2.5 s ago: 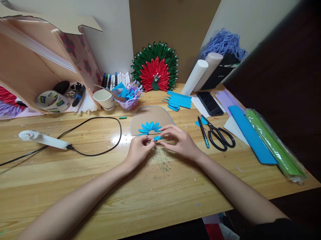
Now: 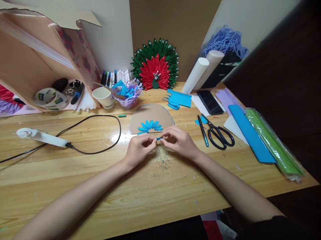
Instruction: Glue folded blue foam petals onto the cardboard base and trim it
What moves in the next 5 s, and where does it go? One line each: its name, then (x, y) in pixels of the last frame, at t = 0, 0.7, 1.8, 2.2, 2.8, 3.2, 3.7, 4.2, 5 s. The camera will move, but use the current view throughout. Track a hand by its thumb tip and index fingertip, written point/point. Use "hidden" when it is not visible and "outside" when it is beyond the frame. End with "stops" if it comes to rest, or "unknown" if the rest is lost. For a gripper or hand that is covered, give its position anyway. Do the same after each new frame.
small blue foam petal: (159, 139) (159, 139) (159, 141) (158, 142) (159, 143) (160, 143) (161, 144) (159, 143) (167, 135)

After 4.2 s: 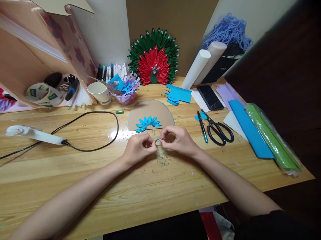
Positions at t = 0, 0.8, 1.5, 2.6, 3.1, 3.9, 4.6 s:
small blue foam petal: (158, 140) (165, 132) (161, 137) (162, 137) (160, 135) stops
left hand: (155, 143)/(153, 147) (152, 138)/(150, 142) (158, 139)/(158, 143) (160, 141)/(161, 141) (157, 135)/(157, 138) (158, 141)/(156, 140) (157, 138)/(153, 135)
right hand: (163, 139)/(164, 139) (164, 135)/(163, 134) (161, 135)/(160, 131) (159, 140)/(155, 130) (160, 136)/(158, 128) (160, 137)/(158, 130) (160, 133)/(159, 130)

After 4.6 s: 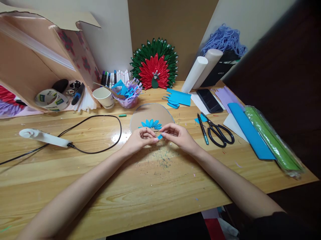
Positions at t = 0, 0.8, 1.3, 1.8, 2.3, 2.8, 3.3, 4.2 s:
small blue foam petal: (160, 137) (160, 136) (159, 136) (161, 131) (147, 132) (69, 166) (12, 175) (35, 170)
white hot glue gun: (47, 137) (47, 137) (47, 137) (47, 137) (47, 137) (47, 137) (41, 142) (63, 156)
left hand: (159, 140)/(155, 137) (155, 141)/(153, 144) (154, 143)/(152, 150) (159, 141)/(156, 134) (148, 134)/(147, 137) (72, 170)/(68, 170) (8, 177)/(18, 179) (30, 174)/(36, 176)
right hand: (161, 135)/(160, 132) (161, 139)/(160, 136) (162, 138)/(160, 134) (163, 132)/(164, 130) (147, 134)/(151, 130) (80, 139)/(85, 137) (37, 149)/(43, 149) (56, 164)/(74, 171)

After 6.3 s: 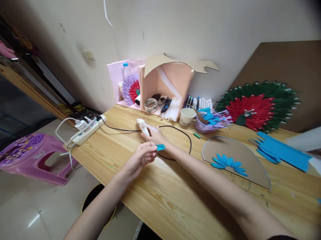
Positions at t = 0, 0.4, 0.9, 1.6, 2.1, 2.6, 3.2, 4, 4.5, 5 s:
small blue foam petal: (160, 147) (219, 165) (245, 179) (247, 182) stops
left hand: (157, 146)/(153, 151) (217, 163)/(210, 167) (241, 176)/(230, 178) (244, 179)/(231, 181) (242, 180)/(232, 182) (242, 179)/(232, 182) (244, 180)/(234, 182) stops
right hand: (143, 134)/(145, 133) (237, 168)/(233, 165) (261, 190)/(261, 183) (257, 191)/(259, 188) (256, 190)/(259, 189) stops

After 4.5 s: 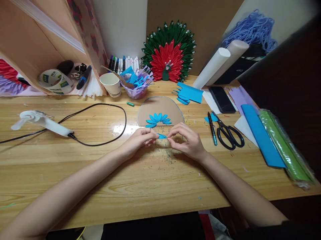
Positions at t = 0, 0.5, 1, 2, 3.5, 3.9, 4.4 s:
left hand: (160, 135)/(156, 141) (160, 135)/(155, 139) (160, 135)/(156, 140) (162, 135)/(156, 140) (158, 140)/(160, 137) (156, 134)/(155, 135) (157, 132)/(155, 134)
right hand: (169, 138)/(170, 139) (168, 139)/(169, 138) (168, 139)/(169, 137) (169, 139)/(169, 138) (168, 134)/(169, 135) (170, 130)/(169, 131) (194, 113)/(194, 111)

